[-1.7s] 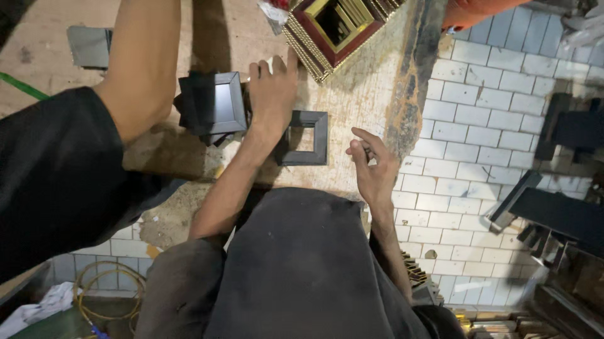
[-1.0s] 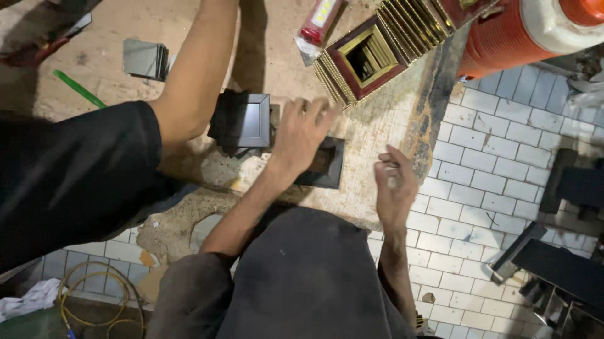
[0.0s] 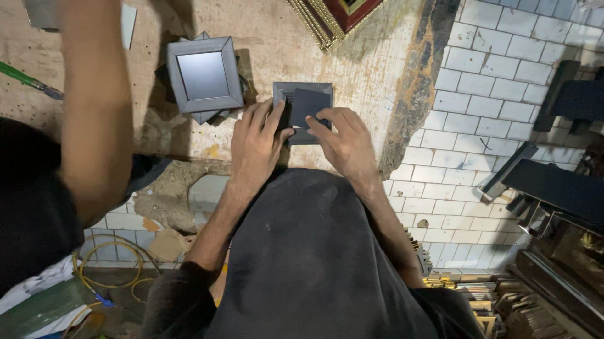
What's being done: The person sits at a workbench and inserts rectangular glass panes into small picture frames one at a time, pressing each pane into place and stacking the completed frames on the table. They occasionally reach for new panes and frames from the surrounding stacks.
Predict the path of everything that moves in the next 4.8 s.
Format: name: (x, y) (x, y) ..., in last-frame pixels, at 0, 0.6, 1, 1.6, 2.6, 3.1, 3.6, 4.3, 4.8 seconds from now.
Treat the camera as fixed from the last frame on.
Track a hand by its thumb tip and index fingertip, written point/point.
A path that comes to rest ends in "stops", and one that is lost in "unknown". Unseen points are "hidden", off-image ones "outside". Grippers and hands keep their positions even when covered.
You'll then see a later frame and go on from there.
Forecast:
small picture frame with dark back: (303, 112) (303, 112) (303, 112) (303, 112) (303, 101) (190, 65) (203, 85) stops
stack of glass panes: (43, 12) (43, 12) (43, 12) (43, 12) (43, 12) (43, 12) (43, 12) outside outside
dark glass pane: (311, 108) (303, 111) (304, 111) (299, 98) (304, 101) (191, 65) (203, 85) stops
left hand: (292, 134)/(280, 102) (293, 134)/(283, 103) (292, 132)/(284, 102) (290, 117)/(282, 85) (293, 110)/(278, 106) (179, 90)/(169, 82) (155, 87)/(147, 87) outside outside
right hand: (315, 133)/(309, 121) (317, 139)/(303, 127) (300, 150)/(305, 100) (297, 135)/(298, 87) (398, 87)/(382, 79) (356, 99)/(356, 95) (351, 92)/(352, 93) (347, 97)/(349, 98) (346, 96)/(349, 95)

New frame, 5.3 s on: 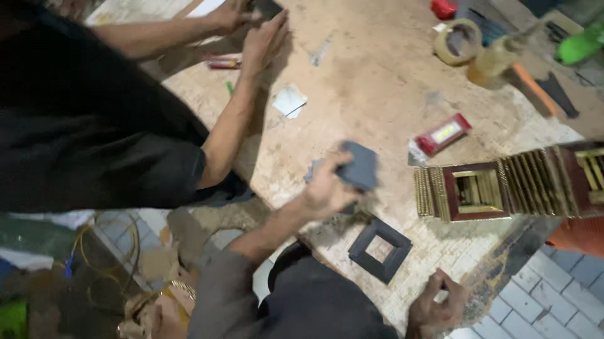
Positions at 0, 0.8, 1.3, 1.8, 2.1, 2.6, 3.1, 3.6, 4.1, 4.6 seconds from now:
small picture frame with dark back: (379, 250) (379, 250) (379, 250) (379, 250) (379, 250) (379, 250) (379, 250) (379, 250) (382, 272) (331, 197)
stack of glass panes: (358, 165) (377, 255) (331, 252) (337, 254) (336, 254) (336, 254) (336, 260) (396, 312) (418, 320) (416, 317)
dark glass pane: hidden (400, 284) (402, 286) (385, 264) (401, 266) (380, 264) (380, 263) (380, 263) (382, 273) (331, 197)
left hand: (352, 167)/(358, 148) (381, 271)/(389, 247) (343, 262)/(340, 248) (347, 270)/(360, 245) (347, 271)/(359, 246) (347, 273)/(358, 246) (351, 281)/(360, 248) (386, 301)/(396, 263) (365, 302)/(405, 283) (329, 230)/(335, 198)
right hand: (436, 273)/(441, 272) (390, 292)/(413, 266) (377, 304)/(409, 274) (367, 279)/(382, 256) (378, 276)/(395, 256) (363, 273)/(375, 260) (347, 302)/(369, 276) (375, 309)/(412, 293) (397, 315)/(435, 302) (394, 312)/(431, 300)

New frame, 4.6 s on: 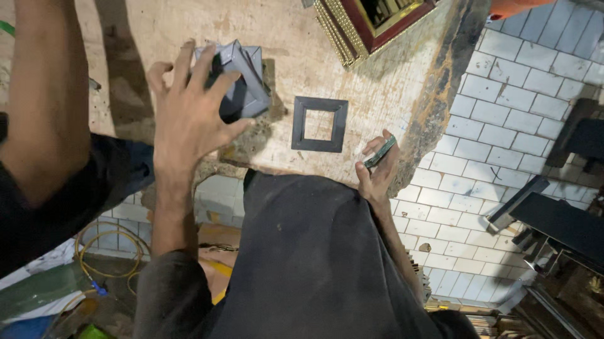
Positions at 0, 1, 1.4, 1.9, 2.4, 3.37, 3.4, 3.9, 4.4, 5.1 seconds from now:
small picture frame with dark back: (319, 124) (319, 124) (319, 124) (319, 124) (319, 124) (263, 126) (246, 115) (215, 86) stops
small picture frame with dark back: hidden hidden hidden hidden hidden hidden hidden hidden (378, 24) (330, 132)
stack of glass panes: (379, 153) (296, 139) (285, 141) (283, 143) (329, 150) (375, 147) (376, 146) (368, 149) (369, 149) (379, 155)
dark glass pane: hidden (313, 142) (312, 145) (318, 125) (319, 123) (262, 126) (246, 115) (214, 86) stops
left hand: (250, 122)/(231, 81) (311, 144)/(315, 126) (304, 142)/(305, 123) (296, 142)/(290, 121) (327, 143)/(322, 102) (277, 165)/(263, 120) (266, 157)/(247, 111) (280, 80)/(303, 58) (344, 19)/(360, 3) (320, 144)/(316, 117)
right hand: (357, 160)/(387, 129) (311, 165)/(320, 128) (315, 160)/(318, 131) (313, 147)/(316, 132) (323, 173)/(327, 122) (349, 148)/(388, 120) (350, 147)/(389, 120) (342, 148)/(382, 121) (344, 147)/(385, 120) (338, 163)/(390, 122)

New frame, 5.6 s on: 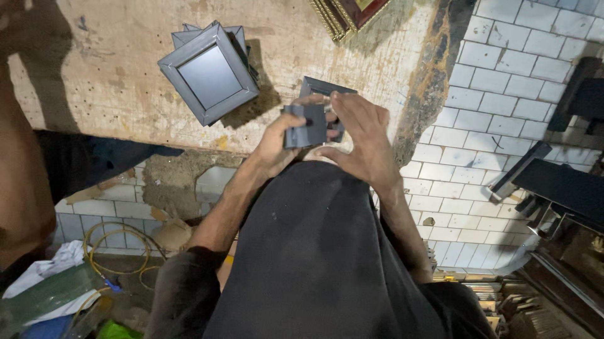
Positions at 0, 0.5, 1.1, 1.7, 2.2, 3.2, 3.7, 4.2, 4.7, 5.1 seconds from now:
small picture frame with dark back: (327, 104) (327, 104) (327, 104) (327, 104) (327, 104) (328, 95) (322, 115) (213, 53) (202, 56) (185, 72)
stack of glass panes: (302, 126) (290, 126) (291, 126) (297, 126) (337, 126) (393, 98) (404, 102) (398, 100) (392, 90) (391, 91)
dark glass pane: (311, 124) (336, 108) (325, 109) (315, 101) (315, 101) (327, 95) (321, 116) (210, 54) (200, 57) (184, 73)
left hand: (302, 117)/(321, 98) (303, 132)/(303, 100) (302, 140)/(306, 107) (316, 131)/(304, 90) (339, 98)/(342, 76) (319, 136)/(338, 90) (315, 147)/(318, 100) (248, 86)/(213, 32) (265, 73)/(235, 17) outside
right hand: (315, 157)/(333, 94) (326, 135)/(348, 94) (323, 138)/(334, 96) (404, 119)/(381, 76) (322, 135)/(323, 94) (367, 111)/(395, 91) (376, 116)/(410, 89) (369, 115)/(395, 92) (368, 106)/(391, 81) (365, 106)/(390, 81)

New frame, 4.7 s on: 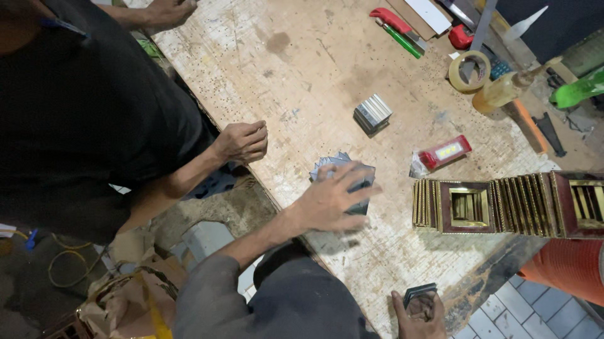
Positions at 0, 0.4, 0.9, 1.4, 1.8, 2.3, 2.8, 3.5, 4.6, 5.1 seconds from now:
small picture frame with dark back: (468, 206) (468, 206) (468, 206) (468, 206) (462, 208) (370, 262) (377, 261) (377, 261) (377, 261) (378, 266)
stack of glass panes: (420, 298) (420, 297) (410, 306) (412, 313) (415, 302) (421, 307) (391, 291) (372, 258) (345, 262) (349, 257)
dark glass pane: hidden hidden hidden hidden hidden hidden hidden (387, 276) (379, 269) (373, 267)
left hand: (366, 221)/(377, 187) (331, 104)/(264, 53) (423, 167)/(434, 118) (455, 221)/(473, 218) (475, 226)/(497, 225) (376, 261)/(380, 233) (406, 279)/(419, 272) (382, 273)/(396, 261) (346, 273)/(368, 248) (354, 277)/(370, 245)
right hand: (395, 293)/(422, 290) (395, 291)/(423, 290) (386, 300)/(420, 299) (388, 298)/(417, 300) (391, 289)/(422, 293) (398, 291)/(429, 296) (376, 291)/(406, 275) (368, 289)/(398, 267) (377, 282)/(395, 273) (373, 268)/(388, 255)

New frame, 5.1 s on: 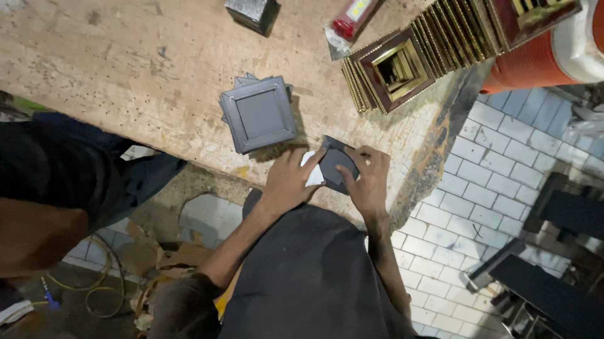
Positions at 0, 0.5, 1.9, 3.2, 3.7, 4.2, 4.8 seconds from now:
small picture frame with dark back: (340, 166) (343, 163) (401, 168) (247, 120) stops
stack of glass panes: (312, 169) (315, 166) (328, 178) (322, 167) (322, 167) (328, 168) hidden
dark glass pane: (339, 166) (345, 162) (402, 167) (246, 120) stops
bunch of red and gold frames: (389, 72) (389, 72) (389, 72) (389, 72) (389, 72) (381, 67) (374, 173)
left hand: (324, 186)/(324, 149) (321, 184)/(326, 154) (332, 198)/(347, 156) (237, 136)/(217, 121) (327, 200)/(341, 156) (336, 187)/(346, 159) (335, 195)/(334, 153)
right hand: (337, 168)/(345, 149) (342, 172)/(347, 152) (382, 190)/(399, 175) (413, 189)/(465, 179) (336, 112)/(384, 68) (362, 81)/(385, 11) (376, 200)/(401, 136)

